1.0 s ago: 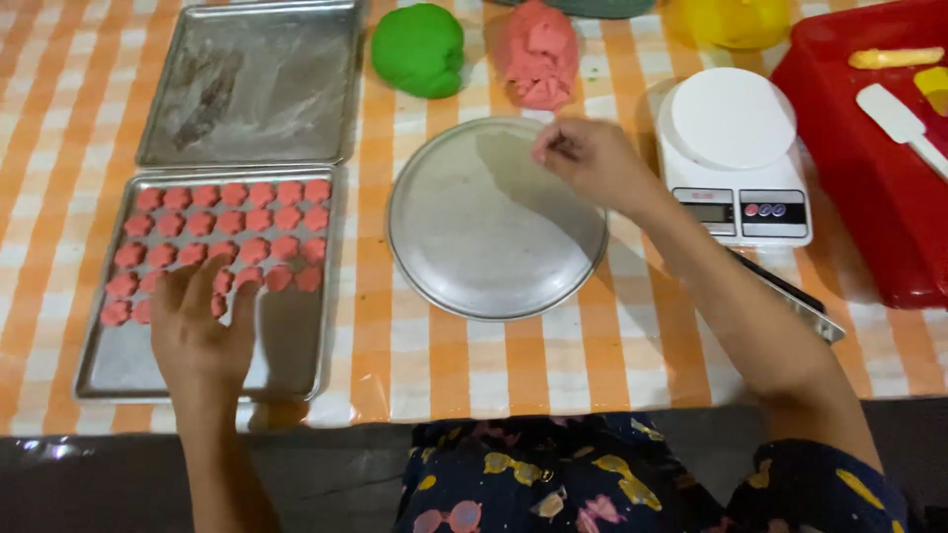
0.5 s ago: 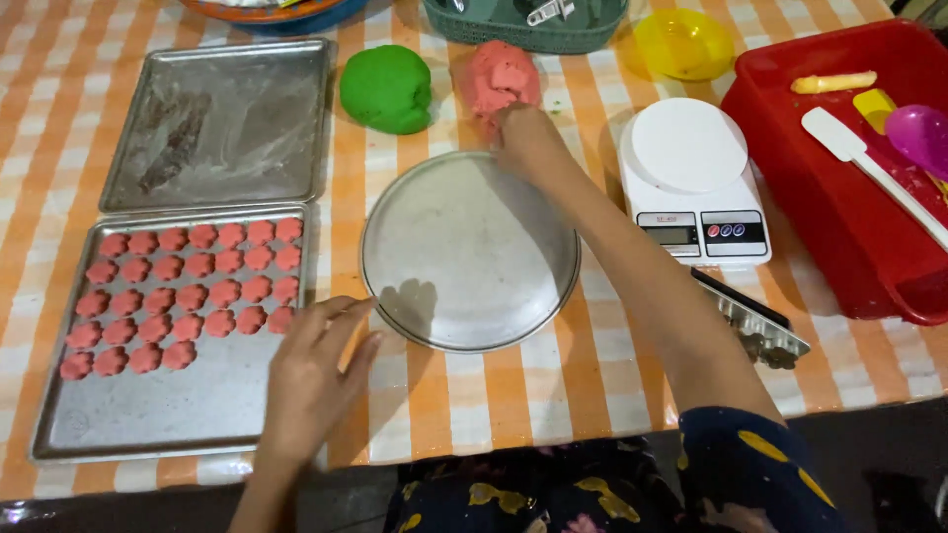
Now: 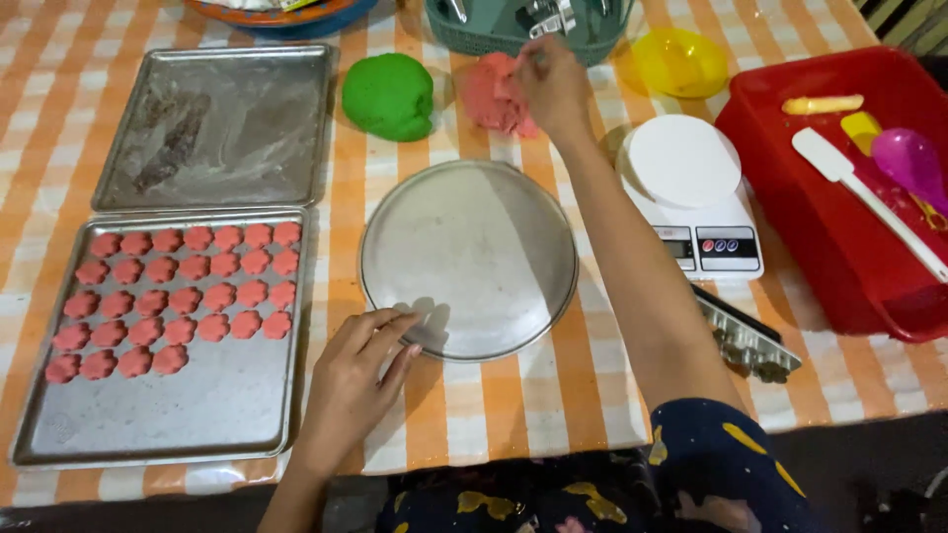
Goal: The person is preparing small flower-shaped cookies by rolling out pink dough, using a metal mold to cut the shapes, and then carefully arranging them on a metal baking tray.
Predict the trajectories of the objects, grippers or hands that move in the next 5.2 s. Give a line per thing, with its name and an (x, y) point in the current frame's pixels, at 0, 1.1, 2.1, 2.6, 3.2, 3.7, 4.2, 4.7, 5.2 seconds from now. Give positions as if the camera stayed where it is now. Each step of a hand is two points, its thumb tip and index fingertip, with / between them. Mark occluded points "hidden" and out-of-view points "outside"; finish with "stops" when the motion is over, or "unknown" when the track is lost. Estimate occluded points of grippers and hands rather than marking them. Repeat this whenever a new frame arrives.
small piece of pink dough: (529, 67) (680, 135) (686, 156) (686, 156) (686, 156) (686, 156) (686, 156) (677, 151) (741, 60)
left hand: (414, 346)/(417, 315) (413, 348)/(411, 317) (411, 350)/(414, 317) (423, 352)/(428, 323) (503, 154)/(502, 110) (491, 116)/(510, 110) (497, 131)/(518, 113) (520, 98)/(543, 75) (604, 111)/(617, 52)
right hand: (527, 59)/(523, 60) (681, 129)/(674, 139) (770, 267)/(711, 247) (719, 205)/(688, 180) (522, 131)/(541, 112) (538, 105)/(523, 90) (682, 99)/(676, 103) (688, 134)/(693, 87) outside/(714, 36)

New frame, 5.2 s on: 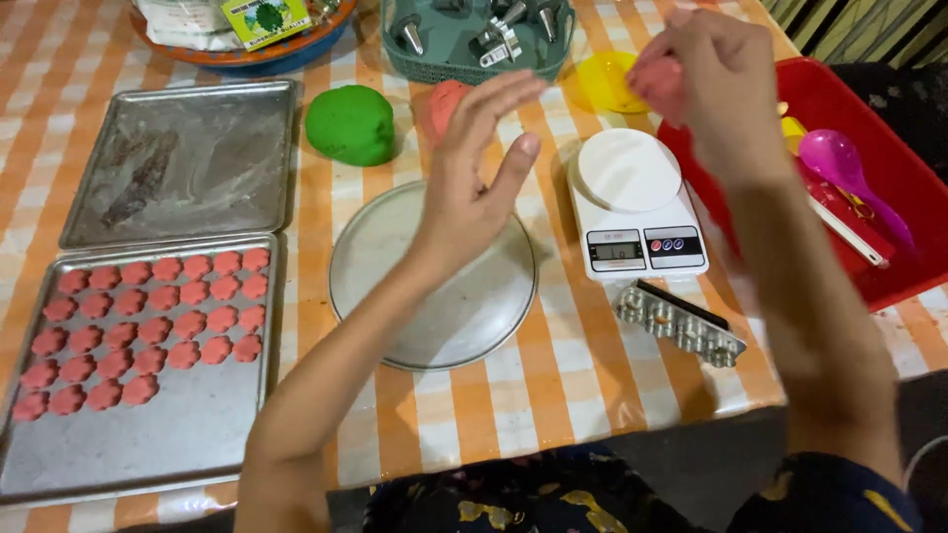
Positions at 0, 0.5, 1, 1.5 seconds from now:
small piece of pink dough: (661, 84) (541, 150) (417, 218) (468, 196)
left hand: (534, 136)/(541, 85) (461, 132)/(471, 109) (384, 127)/(416, 101) (450, 154)/(474, 130)
right hand: (675, 16)/(632, 65) (477, 94)/(474, 46) (404, 205)/(366, 132) (469, 107)/(461, 79)

